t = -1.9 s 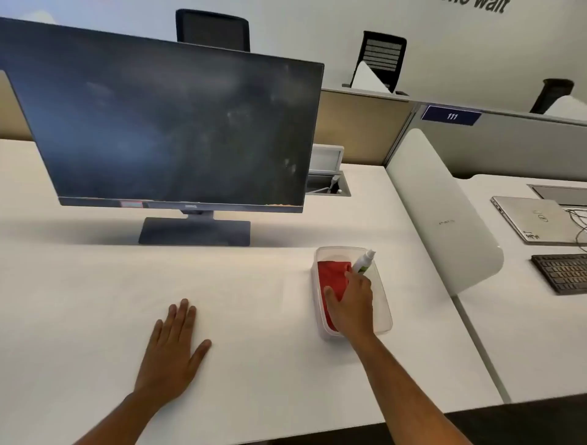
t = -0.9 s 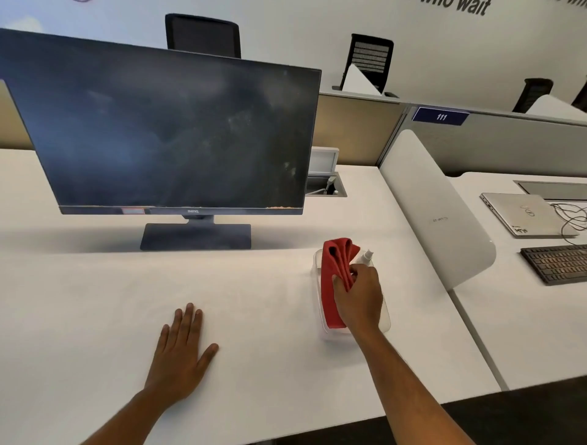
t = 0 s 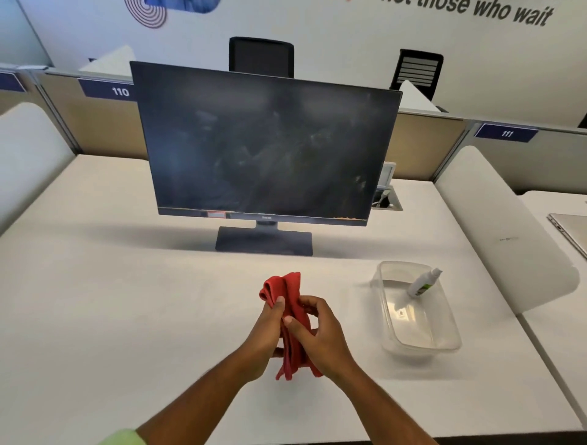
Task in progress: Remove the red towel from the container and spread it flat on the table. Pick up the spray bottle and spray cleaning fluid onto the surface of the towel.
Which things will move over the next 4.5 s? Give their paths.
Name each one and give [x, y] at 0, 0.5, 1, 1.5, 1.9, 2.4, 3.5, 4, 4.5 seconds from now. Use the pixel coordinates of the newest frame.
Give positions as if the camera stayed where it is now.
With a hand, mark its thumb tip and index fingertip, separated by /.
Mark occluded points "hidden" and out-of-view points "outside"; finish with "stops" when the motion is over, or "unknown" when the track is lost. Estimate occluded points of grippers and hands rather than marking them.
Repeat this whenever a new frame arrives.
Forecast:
red towel: [290, 317] [289, 336] [284, 343] stops
small white spray bottle: [423, 283] [423, 283] [423, 283] [423, 283] [423, 283] [422, 283] [352, 282] [312, 315] [293, 322]
left hand: [281, 294]/[286, 292] [257, 304]/[254, 301] [279, 341]/[270, 309] [274, 345]/[261, 309] [308, 323]/[296, 289] [317, 343]/[303, 305] [340, 302]/[324, 271] [323, 334]/[311, 315] [302, 337]/[288, 330]
right hand: [285, 316]/[298, 296] [319, 323]/[323, 309] [287, 338]/[295, 305] [291, 348]/[304, 313] [334, 311]/[346, 288] [432, 278]/[448, 276] [381, 272]/[377, 261] [315, 297]/[317, 271] [286, 308]/[300, 278]

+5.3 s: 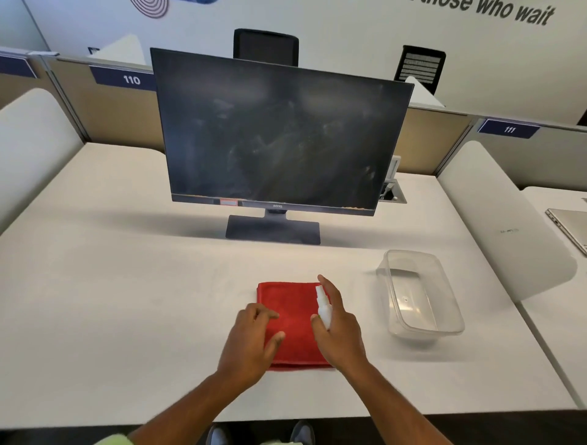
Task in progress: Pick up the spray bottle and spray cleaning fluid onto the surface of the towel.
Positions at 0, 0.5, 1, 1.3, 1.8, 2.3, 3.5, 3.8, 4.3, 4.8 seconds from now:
small white spray bottle: [324, 309] [292, 303] [305, 294] [326, 293] [341, 309] [318, 306] [316, 338] [313, 351] [304, 354] [301, 371]
left hand: [285, 330]/[278, 311] [266, 349]/[261, 310] stops
right hand: [315, 314]/[318, 277] [293, 310]/[285, 279] [305, 299]/[299, 271] [326, 301]/[323, 277] [342, 322]/[338, 293] [318, 310]/[311, 284] [322, 295]/[310, 330] [310, 311]/[309, 341] [300, 315]/[298, 350] [294, 335]/[297, 359]

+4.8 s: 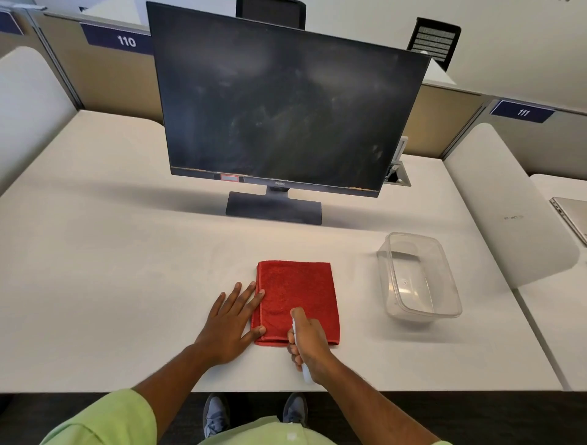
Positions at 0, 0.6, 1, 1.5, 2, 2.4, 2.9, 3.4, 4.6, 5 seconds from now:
red towel: [295, 302] [295, 302] [295, 302] [295, 302] [295, 302] [295, 302] [295, 302] [295, 302] [293, 304] [300, 287]
small white spray bottle: [299, 347] [323, 351] [335, 345] [325, 319] [291, 329] [324, 305] [358, 279] [358, 271] [355, 279] [355, 279]
left hand: [265, 326]/[259, 288] [264, 326]/[260, 289] [264, 326]/[259, 289] [264, 325]/[259, 289] [264, 325]/[259, 289] [264, 326]/[260, 289] [265, 327]/[260, 289] [265, 326]/[260, 288] [270, 295]/[248, 285] [271, 263]/[253, 253]
right hand: [293, 312]/[295, 335] [319, 314]/[318, 336] [335, 305]/[331, 333] [322, 281]/[324, 305] [281, 286]/[285, 317] [285, 320]/[289, 352] [350, 282]/[358, 275] [346, 274]/[359, 258] [314, 296]/[329, 297] [312, 266]/[309, 264]

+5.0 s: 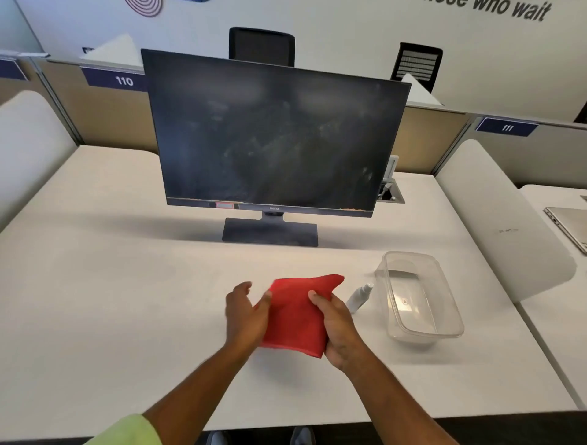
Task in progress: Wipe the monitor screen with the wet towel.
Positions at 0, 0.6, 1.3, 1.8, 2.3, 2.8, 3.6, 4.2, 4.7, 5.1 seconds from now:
red towel: [297, 314] [311, 200] [369, 116] [364, 113] [343, 92] [346, 93] [379, 131] [362, 197] [382, 109] [378, 138]
left hand: [267, 290]/[249, 280] [252, 212]/[244, 200] [257, 72]/[249, 47] [252, 54]/[245, 72] [252, 54]/[245, 70] [252, 55]/[245, 69] [256, 54]/[247, 67] [257, 55]/[248, 67] [254, 55]/[243, 73] [256, 54]/[245, 71]
right hand: [309, 291]/[306, 289] [332, 192]/[318, 186] [335, 119]/[354, 101] [328, 114]/[352, 94] [307, 104]/[322, 76] [308, 101]/[324, 76] [364, 128]/[397, 115] [361, 182]/[382, 197] [370, 94]/[406, 91] [367, 132]/[400, 127]

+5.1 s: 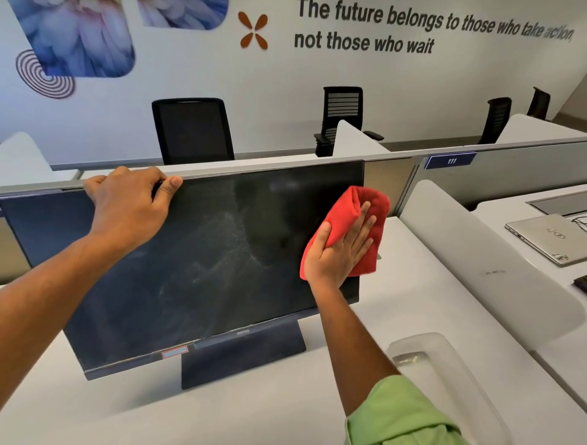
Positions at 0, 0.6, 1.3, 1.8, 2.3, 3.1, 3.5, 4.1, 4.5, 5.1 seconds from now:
red towel: [349, 231] [345, 232] [348, 188] [344, 182] [354, 183] [334, 197] [316, 285] [335, 219] [306, 263] [326, 268]
right hand: [333, 222]/[367, 209] [336, 212]/[371, 208] [329, 173]/[365, 157] [336, 169]/[370, 157] [338, 168]/[373, 157] [296, 204]/[319, 174] [278, 286]/[311, 265] [303, 211]/[342, 194] [263, 270]/[287, 241] [290, 264]/[331, 247]

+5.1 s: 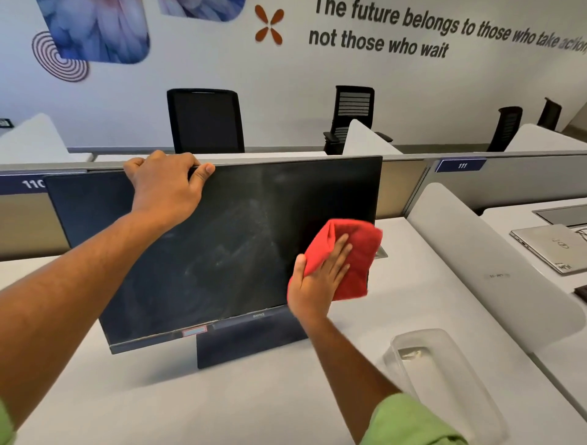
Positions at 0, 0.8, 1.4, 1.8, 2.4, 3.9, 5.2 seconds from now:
red towel: [341, 259] [345, 252] [370, 197] [345, 291] [328, 304] [330, 304] [345, 229]
right hand: [307, 253]/[347, 240] [315, 245]/[350, 229] [336, 196]/[369, 174] [315, 277]/[353, 274] [306, 287]/[339, 293] [314, 281]/[342, 292] [309, 219]/[330, 196]

